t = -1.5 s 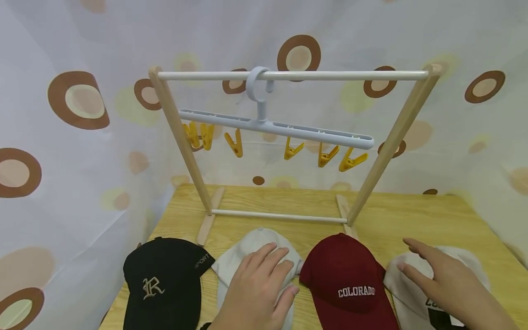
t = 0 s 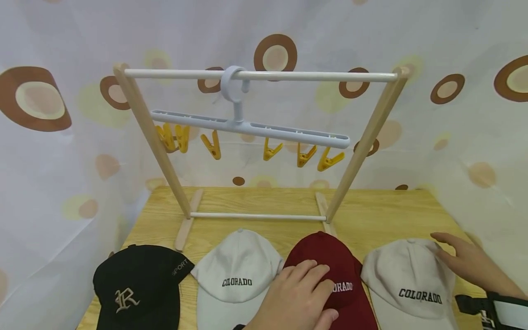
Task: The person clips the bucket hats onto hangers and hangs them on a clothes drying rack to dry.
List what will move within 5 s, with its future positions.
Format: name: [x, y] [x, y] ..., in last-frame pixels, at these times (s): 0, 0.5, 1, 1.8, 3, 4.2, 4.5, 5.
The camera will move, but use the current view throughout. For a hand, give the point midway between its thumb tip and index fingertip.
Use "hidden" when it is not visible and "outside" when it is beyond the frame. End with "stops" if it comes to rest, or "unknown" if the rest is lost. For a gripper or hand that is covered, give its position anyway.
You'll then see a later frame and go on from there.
beige Colorado cap: [410, 284] [410, 284] [410, 284] [415, 278] [428, 283] [383, 290] [360, 293] [325, 293]
left hand: [336, 291] [353, 289] [373, 273] [399, 257] [412, 260] [379, 251] [359, 232] [333, 242]
right hand: [431, 238] [430, 239] [430, 241] [427, 241] [448, 256] [420, 240] [379, 229] [351, 229]

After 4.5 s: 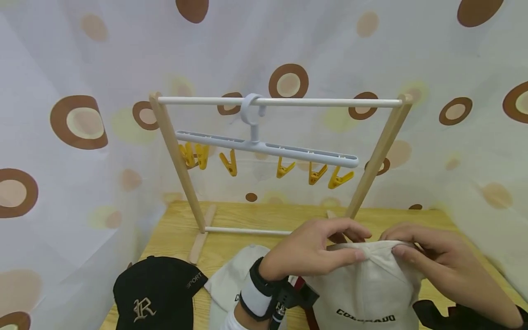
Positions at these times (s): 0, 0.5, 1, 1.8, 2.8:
beige Colorado cap: [369, 289] [339, 288] [331, 287] [324, 285] [292, 258]
left hand: [370, 245] [345, 255] [338, 252] [330, 247] [301, 219]
right hand: [390, 243] [362, 243] [355, 243] [350, 239] [336, 171]

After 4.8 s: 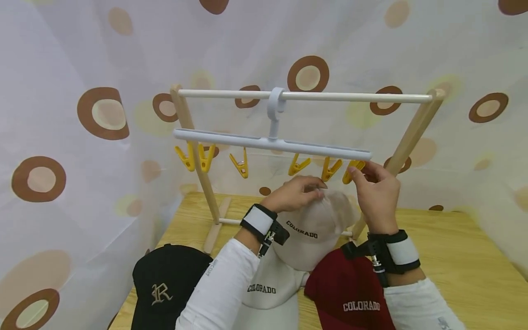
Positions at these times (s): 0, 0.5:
pale blue hanger with yellow clips: [273, 144] [258, 146]
right hand: [356, 163] [342, 167]

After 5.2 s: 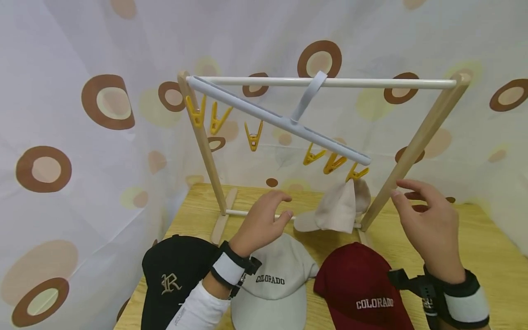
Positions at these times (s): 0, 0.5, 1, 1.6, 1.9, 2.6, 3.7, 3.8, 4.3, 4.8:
dark red Colorado cap: [363, 289] [363, 289] [363, 289] [363, 289] [363, 289] [363, 285] [358, 295] [359, 295] [358, 299] [312, 284]
left hand: [298, 204] [317, 229] [333, 246] [335, 249] [338, 247] [346, 247] [364, 261] [364, 263] [360, 270] [315, 251]
right hand: [395, 185] [413, 213] [401, 230] [390, 240] [381, 242] [365, 246] [371, 261] [370, 262] [369, 267] [338, 221]

